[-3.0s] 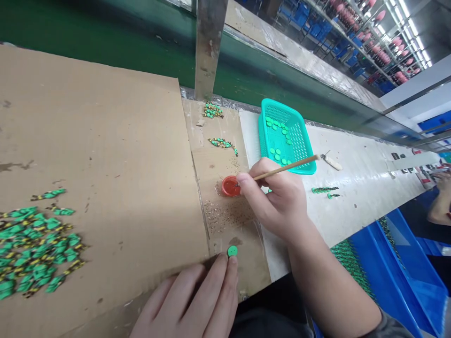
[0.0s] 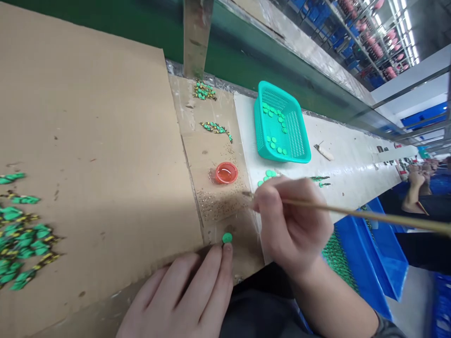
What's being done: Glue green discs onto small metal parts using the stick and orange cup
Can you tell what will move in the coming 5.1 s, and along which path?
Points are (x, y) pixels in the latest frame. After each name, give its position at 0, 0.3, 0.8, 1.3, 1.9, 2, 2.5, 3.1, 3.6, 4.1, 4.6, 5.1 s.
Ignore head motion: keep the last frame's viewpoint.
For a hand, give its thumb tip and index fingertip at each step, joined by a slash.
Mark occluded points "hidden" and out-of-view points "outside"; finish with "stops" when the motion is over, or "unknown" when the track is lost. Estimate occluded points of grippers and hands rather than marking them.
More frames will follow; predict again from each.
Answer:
wooden glue applicator stick: (345, 212) (305, 289) (303, 283) (273, 298) (259, 262) (252, 262) (254, 258) (278, 269) outside (305, 265) (308, 239) (303, 209)
small green and gold metal part: hidden hidden hidden hidden hidden hidden hidden hidden outside (230, 279) (238, 233) (236, 229)
right hand: (257, 196)/(259, 214) (260, 256)/(252, 263) (254, 253)/(246, 263) (246, 265)/(239, 277) (252, 245)/(236, 242) (248, 248)/(233, 257) (242, 253)/(240, 260) (261, 259)/(262, 267) unknown

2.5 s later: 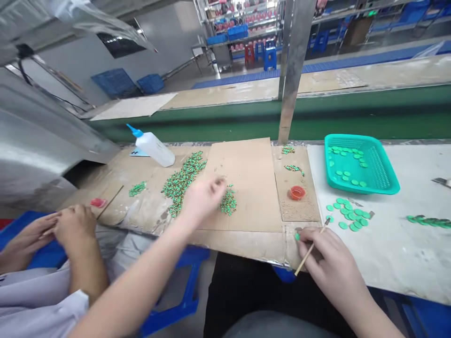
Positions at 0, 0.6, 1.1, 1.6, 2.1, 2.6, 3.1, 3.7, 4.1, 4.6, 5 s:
wooden glue applicator stick: (311, 247) (327, 255) (360, 288) (361, 269) (355, 240) (354, 218) (349, 227) (315, 206) (308, 207) (306, 210) (304, 217)
small green and gold metal part: hidden hidden (380, 274) (314, 235) (324, 224) (324, 225) (327, 225) hidden hidden hidden hidden
left hand: (225, 185)/(226, 186) (217, 153)/(214, 160) (305, 254)/(314, 249) (293, 240)/(289, 239) (299, 227)/(296, 227) (299, 227)/(296, 226) (299, 232)/(303, 229) (298, 232)/(304, 231) (301, 232)/(303, 231) (297, 230)/(300, 232) (292, 231)/(295, 227)
right hand: (302, 240)/(299, 242) (313, 242)/(311, 243) (317, 267)/(326, 257) (338, 262)/(326, 224) (353, 233)/(335, 203) (350, 228)/(361, 232) (349, 231)/(336, 229) (314, 218)/(317, 227) (310, 218)/(308, 227) (309, 219)/(303, 225) (308, 224)/(303, 228)

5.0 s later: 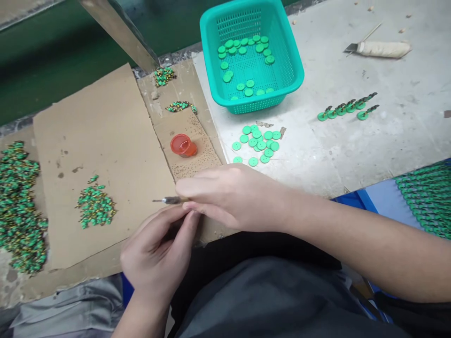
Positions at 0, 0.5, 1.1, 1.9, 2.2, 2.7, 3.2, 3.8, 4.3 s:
wooden glue applicator stick: (180, 199) (207, 187) (193, 202) (264, 204) (262, 203) (384, 232) outside outside hidden
green disc: hidden (205, 206) (196, 228) (169, 287) (171, 297) (351, 127) (351, 124) stops
small green and gold metal part: hidden (202, 206) (187, 228) (141, 291) (143, 301) (368, 113) (364, 115) stops
green disc: (253, 162) (253, 162) (253, 162) (253, 162) (253, 162) (253, 162) (253, 162) (226, 185) (199, 209)
left hand: (192, 213)/(193, 207) (197, 210)/(200, 209) (195, 212)/(198, 212) (98, 309)/(159, 270) unknown
right hand: (187, 207)/(184, 214) (193, 200)/(194, 206) (187, 210)/(185, 213) (237, 217)/(243, 226) (238, 217)/(243, 225) (370, 235)/(351, 242) outside/(406, 246) outside unknown

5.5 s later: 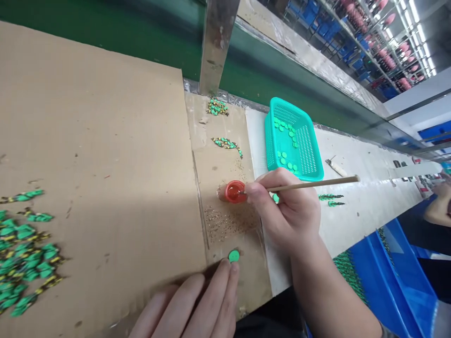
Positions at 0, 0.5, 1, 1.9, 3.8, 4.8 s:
wooden glue applicator stick: (296, 186) (298, 189) (315, 322) (306, 317) (288, 183) (322, 332)
right hand: (246, 184)/(255, 205) (246, 183)/(254, 206) (271, 297)/(263, 287) (254, 289)/(246, 284) (244, 182)/(251, 203) (268, 287)/(261, 287)

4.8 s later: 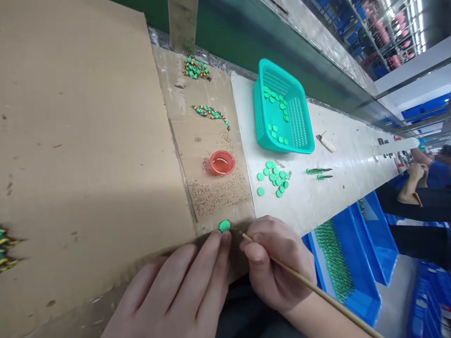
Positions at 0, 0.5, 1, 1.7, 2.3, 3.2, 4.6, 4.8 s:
wooden glue applicator stick: (307, 282) (305, 274) (304, 273) (250, 247) (253, 254) (263, 257) (327, 308) (261, 233)
small green and gold metal part: hidden hidden hidden hidden hidden hidden outside (232, 273)
left hand: (216, 280)/(227, 247) (218, 280)/(225, 252) (217, 282)/(225, 252) (219, 272)/(229, 242) (22, 250)/(67, 232) unknown
right hand: (256, 250)/(248, 251) (247, 244)/(240, 250) (246, 241)/(238, 250) (244, 231)/(230, 240) (239, 243)/(240, 248) (251, 246)/(249, 253) outside/(288, 297) (249, 234)/(251, 233)

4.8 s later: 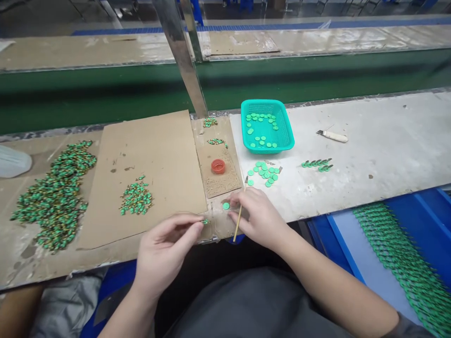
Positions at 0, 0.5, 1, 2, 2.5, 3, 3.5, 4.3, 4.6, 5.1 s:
wooden glue applicator stick: (240, 212) (247, 207) (266, 185) (268, 196) (238, 186) (230, 188) (232, 186) (244, 191) (238, 195) (230, 200)
small green and gold metal part: (205, 222) (221, 207) (224, 206) (228, 206) (230, 205) (229, 206) (230, 205) (232, 204) hidden hidden
left hand: (206, 223)/(200, 223) (217, 209)/(220, 208) (221, 206)/(222, 205) (223, 208)/(226, 207) (224, 208)/(226, 206) (223, 208)/(224, 207) (224, 208)/(225, 206) (225, 207)/(227, 205) (225, 207)/(225, 206) (225, 208)/(223, 209)
right hand: (231, 212)/(230, 210) (250, 210)/(232, 198) (259, 192)/(257, 174) (257, 204)/(260, 212) (231, 195)/(227, 193) (227, 198)/(224, 199) (228, 197)/(223, 196) (233, 199)/(227, 196) (232, 202)/(227, 202) (226, 207)/(224, 212)

